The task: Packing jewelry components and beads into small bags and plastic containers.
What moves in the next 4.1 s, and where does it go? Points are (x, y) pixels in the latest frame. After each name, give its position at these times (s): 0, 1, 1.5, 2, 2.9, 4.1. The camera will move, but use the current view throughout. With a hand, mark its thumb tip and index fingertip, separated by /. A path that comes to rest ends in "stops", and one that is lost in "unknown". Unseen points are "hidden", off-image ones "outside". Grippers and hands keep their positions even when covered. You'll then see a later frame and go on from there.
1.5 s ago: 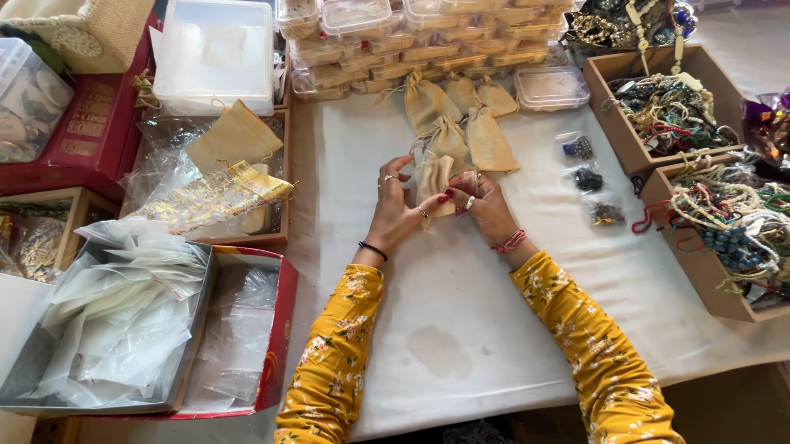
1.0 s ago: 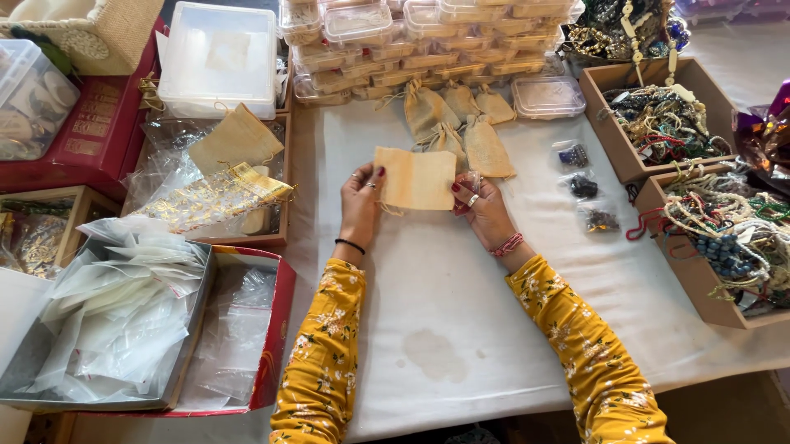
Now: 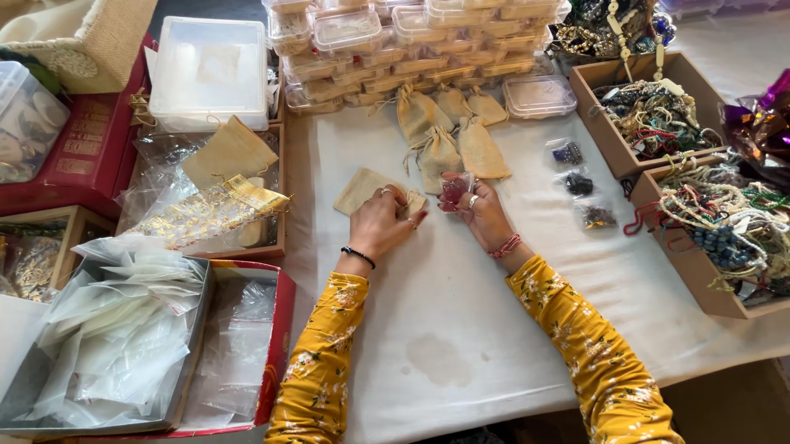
beige drawstring pouch: (374, 195) (379, 194) (386, 193) (381, 194) (387, 209) (401, 208)
small clear packet of red beads: (453, 192) (433, 221) (439, 216) (428, 210) hidden hidden
left hand: (423, 215)/(399, 205) (409, 201)/(407, 200) (421, 206)/(418, 204) (415, 206)/(415, 197) (432, 223)/(440, 212) (374, 180)/(375, 175)
right hand: (459, 200)/(445, 175) (432, 218)/(421, 212) (436, 205)/(433, 201) (435, 210)/(428, 194) (431, 215)/(423, 212) (431, 209)/(426, 205)

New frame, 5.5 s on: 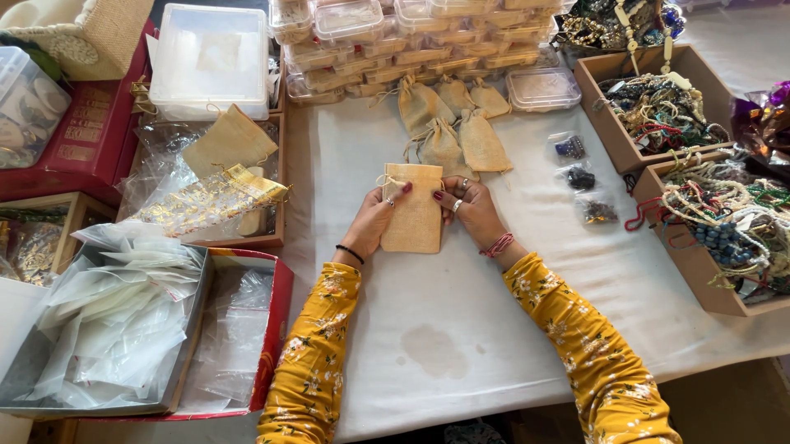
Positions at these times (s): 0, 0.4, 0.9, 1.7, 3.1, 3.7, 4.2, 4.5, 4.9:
beige drawstring pouch: (411, 208) (410, 209) (411, 211) (417, 209) (371, 162) (382, 124) stops
left hand: (406, 185)/(414, 188) (376, 171)/(388, 166) (354, 167)/(362, 170) (350, 166)/(357, 170) (347, 167)/(350, 154) (367, 138)/(363, 113) (392, 141)/(358, 115) (375, 156)/(358, 146) (300, 135)/(273, 118)
right hand: (438, 194)/(436, 191) (445, 190)/(439, 196) (474, 175)/(474, 186) (485, 169)/(481, 180) (424, 214)/(422, 208) stops

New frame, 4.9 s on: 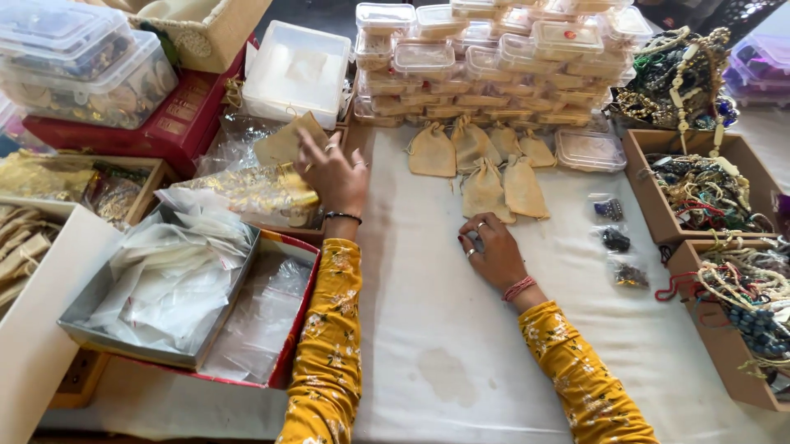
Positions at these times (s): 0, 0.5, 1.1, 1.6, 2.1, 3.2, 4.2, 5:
beige drawstring pouch: (286, 141) (284, 141) (306, 147) (449, 194) (457, 229) (449, 244) (468, 224) (476, 223)
left hand: (361, 149)/(341, 130) (359, 144)/(314, 132) (359, 156)/(323, 146) (463, 196)/(449, 200) (458, 223)/(455, 210) (431, 235)/(418, 212) (467, 264)/(468, 175) (480, 243)/(478, 207)
right hand: (465, 240)/(464, 233) (465, 237)/(464, 230) (464, 236)/(464, 229) (477, 223)/(472, 215) (474, 229)/(487, 211) (463, 258)/(464, 244) (469, 246)/(466, 220) (509, 221)/(500, 212)

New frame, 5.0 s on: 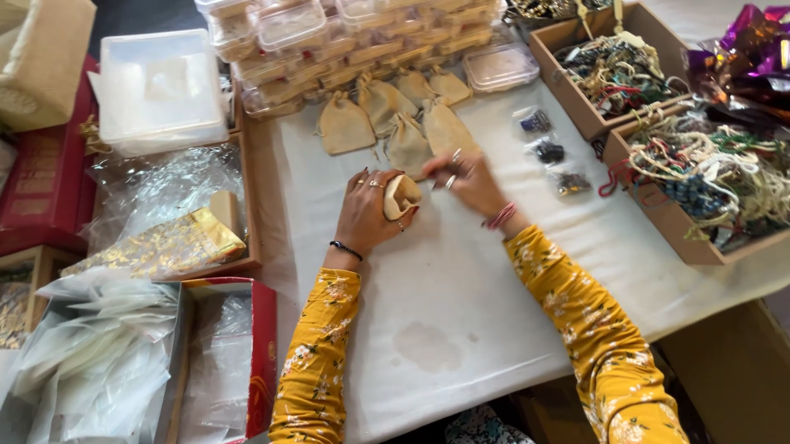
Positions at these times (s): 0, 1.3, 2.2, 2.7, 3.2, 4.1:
small clear packet of black beads: (548, 152) (463, 163) (418, 201) (417, 197) (423, 196) hidden
left hand: (415, 210)/(400, 174) (408, 222)/(391, 163) (411, 224)/(396, 163) (413, 220)/(399, 164) (417, 230)/(394, 172) (427, 217)/(396, 165)
right hand: (440, 176)/(427, 170) (477, 152)/(471, 143) (430, 187)/(421, 180) (429, 188)/(422, 174) (431, 191)/(426, 181) (425, 196)/(413, 187)

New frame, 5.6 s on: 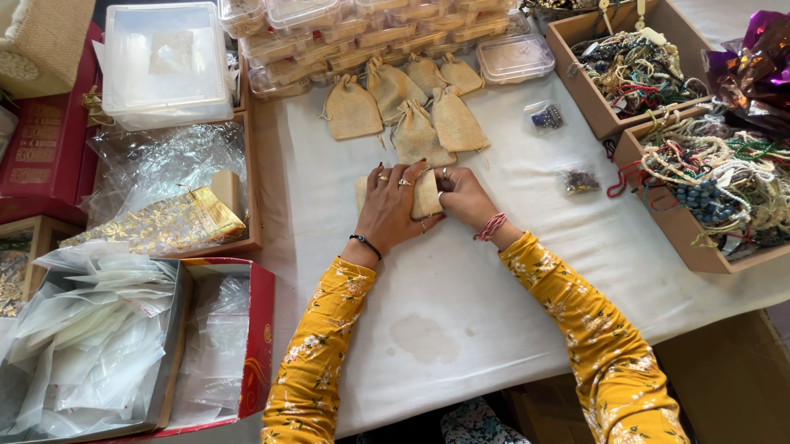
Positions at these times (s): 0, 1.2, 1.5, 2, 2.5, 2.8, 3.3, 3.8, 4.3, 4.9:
beige drawstring pouch: (413, 194) (395, 208) (408, 199) (405, 198) (401, 194) (397, 192) (385, 191) (388, 192) (369, 163) (373, 150)
left hand: (440, 218)/(422, 162) (390, 173)/(392, 177) (391, 166)/(396, 166) (373, 155)/(384, 155) (370, 154)/(380, 150) (358, 152)/(369, 150) (315, 149)/(326, 148) (399, 184)/(365, 151) (368, 164)/(337, 123) (363, 150)/(357, 111)
right hand: (438, 197)/(419, 178) (429, 177)/(419, 178) (425, 178)/(423, 171) (430, 175)/(422, 173) (433, 174)/(427, 180) (442, 165)/(431, 173) (442, 163)/(434, 174) (433, 177)/(427, 178) (428, 180)/(426, 160) (425, 185)/(424, 167)

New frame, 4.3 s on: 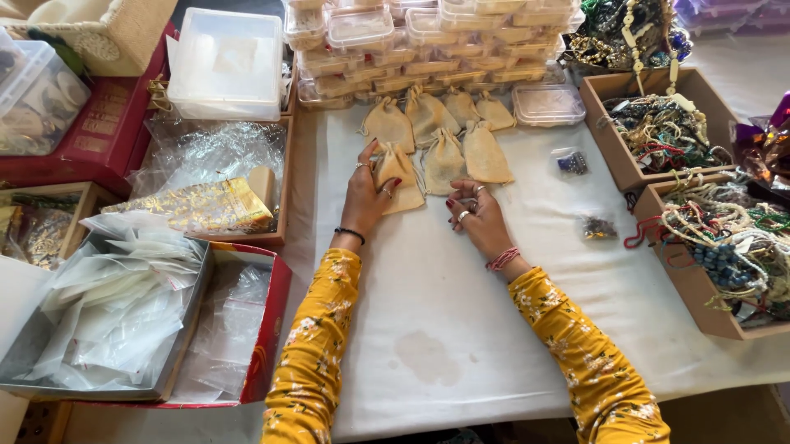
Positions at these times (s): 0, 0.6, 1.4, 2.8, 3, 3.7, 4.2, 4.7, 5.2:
beige drawstring pouch: (399, 180) (405, 169) (388, 168) stops
bunch of beige cloth pouches: hidden hidden outside outside (7, 101) (225, 169) (204, 190) stops
beige drawstring pouch: hidden hidden hidden hidden hidden hidden (362, 126) (403, 212) (404, 226)
left hand: (397, 181)/(374, 139) (394, 168)/(394, 131) (290, 123)/(244, 95) outside outside (249, 163)/(207, 149) (347, 113)/(341, 109) (401, 193)/(397, 190) (405, 193)/(405, 191)
right hand: (452, 204)/(453, 185) (448, 209)/(449, 191) (448, 208)/(446, 193) (439, 209)/(437, 198) (437, 211)/(435, 199) (427, 209)/(426, 198) (429, 210)/(428, 202) (435, 201)/(429, 193) (431, 217)/(426, 201)

